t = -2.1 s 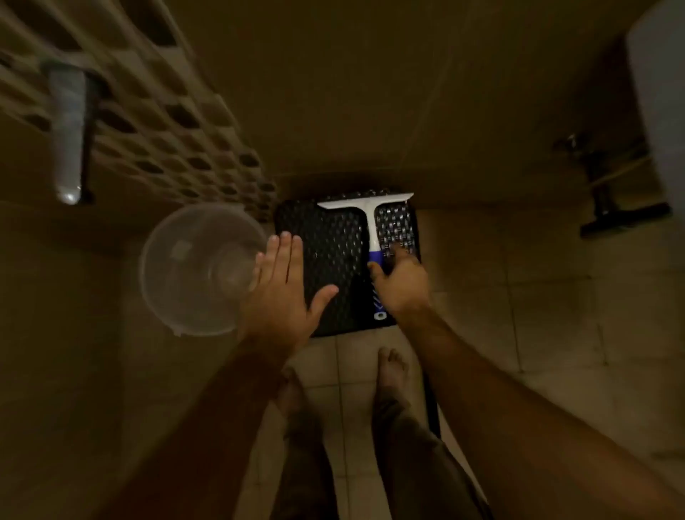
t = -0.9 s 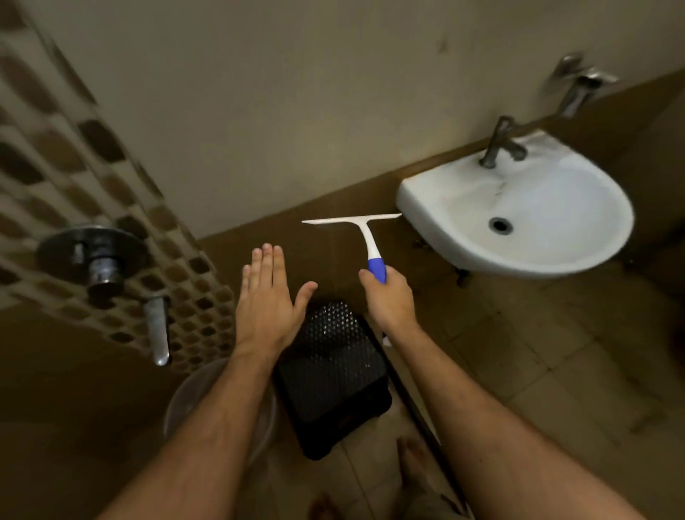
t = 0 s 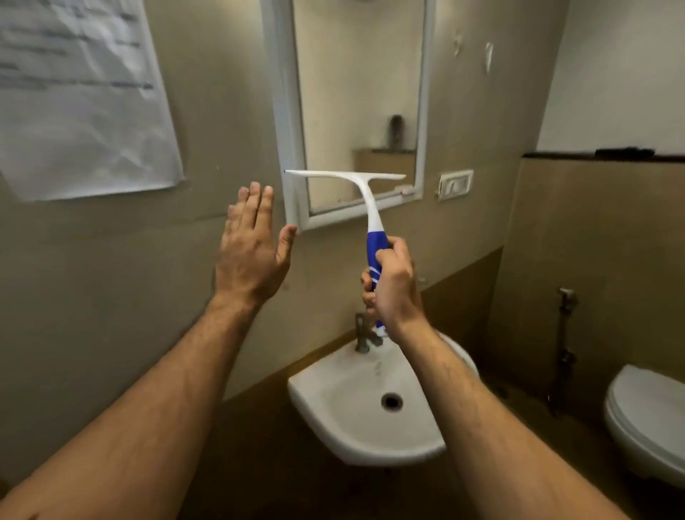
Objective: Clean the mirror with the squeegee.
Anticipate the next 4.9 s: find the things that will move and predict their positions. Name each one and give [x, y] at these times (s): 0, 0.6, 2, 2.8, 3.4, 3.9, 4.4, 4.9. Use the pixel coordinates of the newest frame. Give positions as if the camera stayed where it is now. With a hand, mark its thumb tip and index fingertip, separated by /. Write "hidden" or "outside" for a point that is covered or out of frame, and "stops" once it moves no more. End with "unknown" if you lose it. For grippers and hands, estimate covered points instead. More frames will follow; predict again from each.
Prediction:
white squeegee with blue handle: [376, 227] [403, 74] [376, 49] [383, 20] [382, 39] [379, 37] [381, 37] [379, 45]
left hand: [289, 223]/[264, 187] [291, 36]/outside outside [281, 2]/outside [281, 1]/outside [281, 5]/outside stops
right hand: [379, 253]/[368, 245] [415, 89]/[401, 90] [388, 54]/[375, 60] [394, 29]/[392, 2] [384, 44]/[388, 21] [386, 45]/[385, 20] [386, 46]/[386, 22] [369, 55]/[382, 22]

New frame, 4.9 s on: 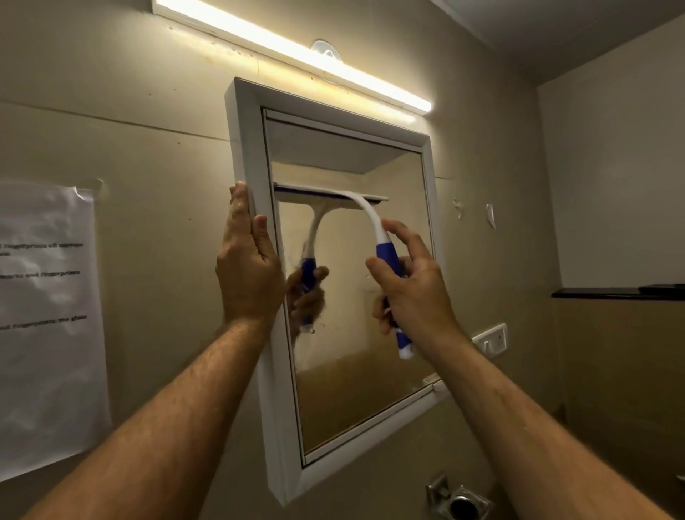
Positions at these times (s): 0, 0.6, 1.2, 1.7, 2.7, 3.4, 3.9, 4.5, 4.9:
white squeegee with blue handle: [383, 241] [381, 264] [393, 304] [383, 300] [391, 316] [394, 335] [399, 362] [402, 356] [398, 381]
left hand: [259, 217]/[234, 184] [257, 217]/[236, 187] [255, 218]/[234, 186] [255, 220]/[235, 189] [255, 225]/[235, 194] [254, 233]/[236, 202] [250, 253]/[237, 225] [251, 264]/[237, 235] [252, 269]/[238, 240]
right hand: [371, 256]/[384, 219] [379, 265]/[375, 235] [394, 306]/[390, 282] [392, 306]/[363, 318] [401, 319]/[380, 357] [405, 338]/[386, 374] [409, 367]/[390, 399] [412, 360]/[393, 395] [409, 388]/[390, 416]

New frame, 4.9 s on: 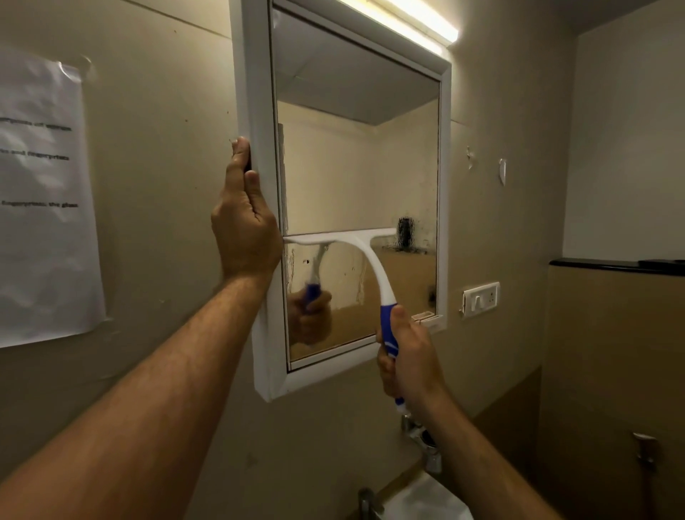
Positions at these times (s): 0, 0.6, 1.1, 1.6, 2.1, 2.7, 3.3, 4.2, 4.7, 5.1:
white squeegee with blue handle: [387, 300] [391, 300] [391, 319] [384, 315] [388, 323] [387, 314] [376, 333] [379, 247] [383, 273] [382, 316]
left hand: [250, 173]/[236, 141] [249, 178]/[236, 148] [248, 188]/[235, 159] [250, 191]/[237, 161] [249, 192]/[236, 163] [250, 195]/[237, 164] [249, 196]/[236, 167] [252, 198]/[238, 165] [249, 200]/[235, 170] [249, 213]/[236, 185]
right hand: [397, 304]/[376, 332] [401, 304]/[374, 329] [402, 325]/[376, 349] [394, 321]/[367, 342] [400, 329]/[371, 348] [399, 324]/[371, 343] [383, 342]/[361, 362] [386, 260]/[364, 274] [389, 283]/[367, 302] [389, 326]/[368, 346]

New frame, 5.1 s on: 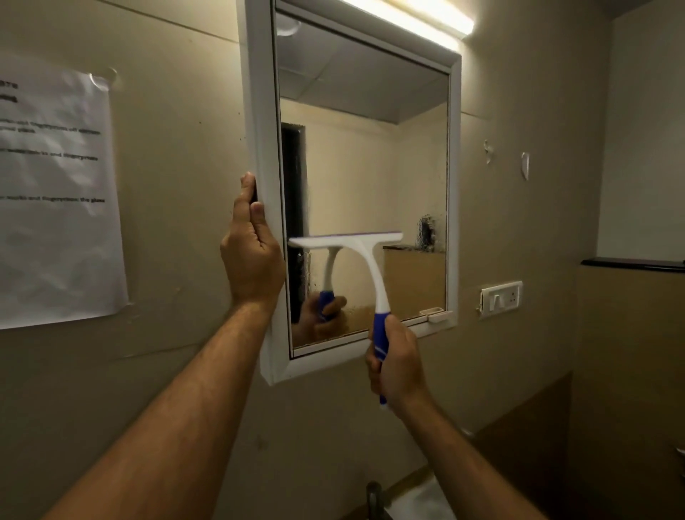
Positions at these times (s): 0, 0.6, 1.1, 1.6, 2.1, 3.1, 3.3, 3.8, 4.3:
white squeegee with blue handle: [382, 307] [382, 328] [384, 330] [380, 312] [390, 314] [387, 354] [388, 361] [396, 362] [402, 361]
left hand: [253, 206]/[241, 180] [254, 219]/[244, 192] [252, 235]/[241, 210] [254, 242]/[242, 217] [253, 259]/[243, 234] [257, 269]/[248, 243] [258, 273]/[249, 247] [259, 276]/[250, 250] [261, 281]/[251, 254]
right hand: [388, 316]/[368, 336] [387, 336]/[367, 357] [394, 339]/[369, 359] [387, 321]/[364, 343] [398, 322]/[376, 347] [395, 363]/[375, 386] [394, 372]/[375, 394] [403, 370]/[384, 396] [410, 369]/[390, 395]

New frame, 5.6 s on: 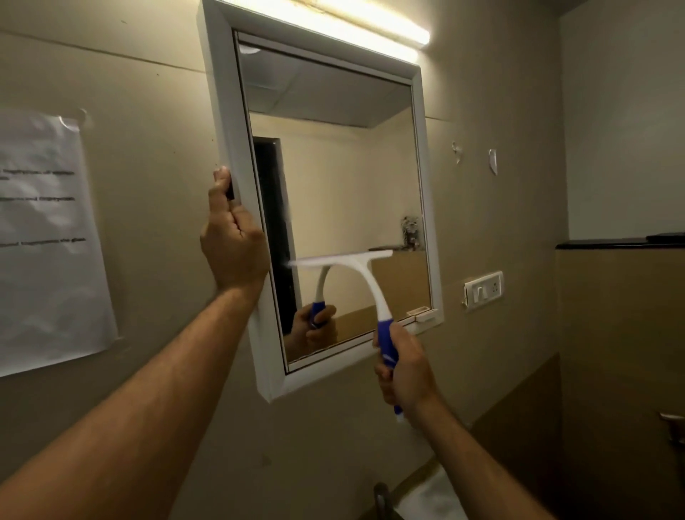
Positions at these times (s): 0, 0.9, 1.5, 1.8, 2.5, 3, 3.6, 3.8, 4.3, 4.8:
white squeegee with blue handle: [383, 314] [391, 112] [388, 122] [403, 192] [422, 217] [416, 218] [418, 153] [412, 118] [417, 127] [418, 149]
left hand: [230, 205]/[219, 176] [225, 97]/[203, 63] [223, 97]/[201, 62] [225, 96]/[202, 62] [224, 99]/[202, 67] [356, 246]/[368, 236] [357, 198]/[374, 190] [362, 177]/[370, 166] [360, 185]/[369, 175] [362, 199]/[373, 189]
right hand: [394, 323]/[374, 346] [410, 130]/[394, 125] [406, 136]/[394, 130] [421, 201]/[405, 204] [438, 228]/[420, 234] [434, 229]/[416, 230] [436, 162]/[417, 168] [432, 130]/[415, 140] [433, 139]/[415, 150] [434, 162]/[415, 173]

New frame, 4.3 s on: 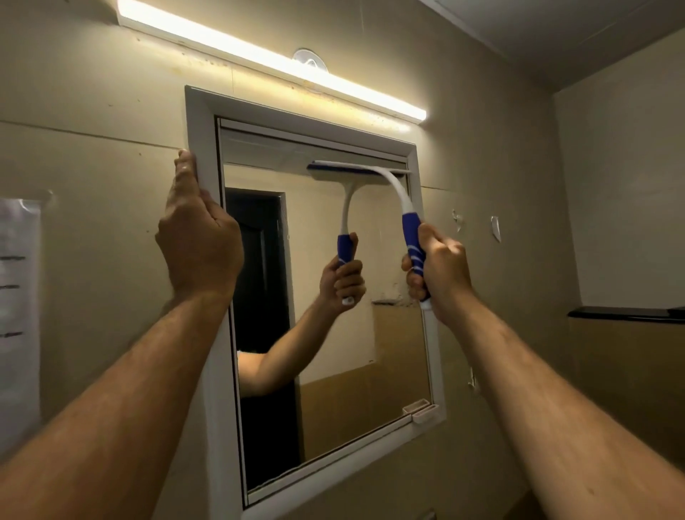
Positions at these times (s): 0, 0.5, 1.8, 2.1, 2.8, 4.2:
white squeegee with blue handle: [409, 211] [411, 235] [421, 327] [422, 338] [386, 357] [418, 445]
left hand: [352, 260]/[362, 249] [354, 276]/[365, 265] unknown
right hand: [427, 226]/[407, 233] [428, 249]/[408, 259] [440, 343]/[418, 345] [440, 354]/[415, 360] [400, 384]/[380, 382] [442, 479]/[429, 453]

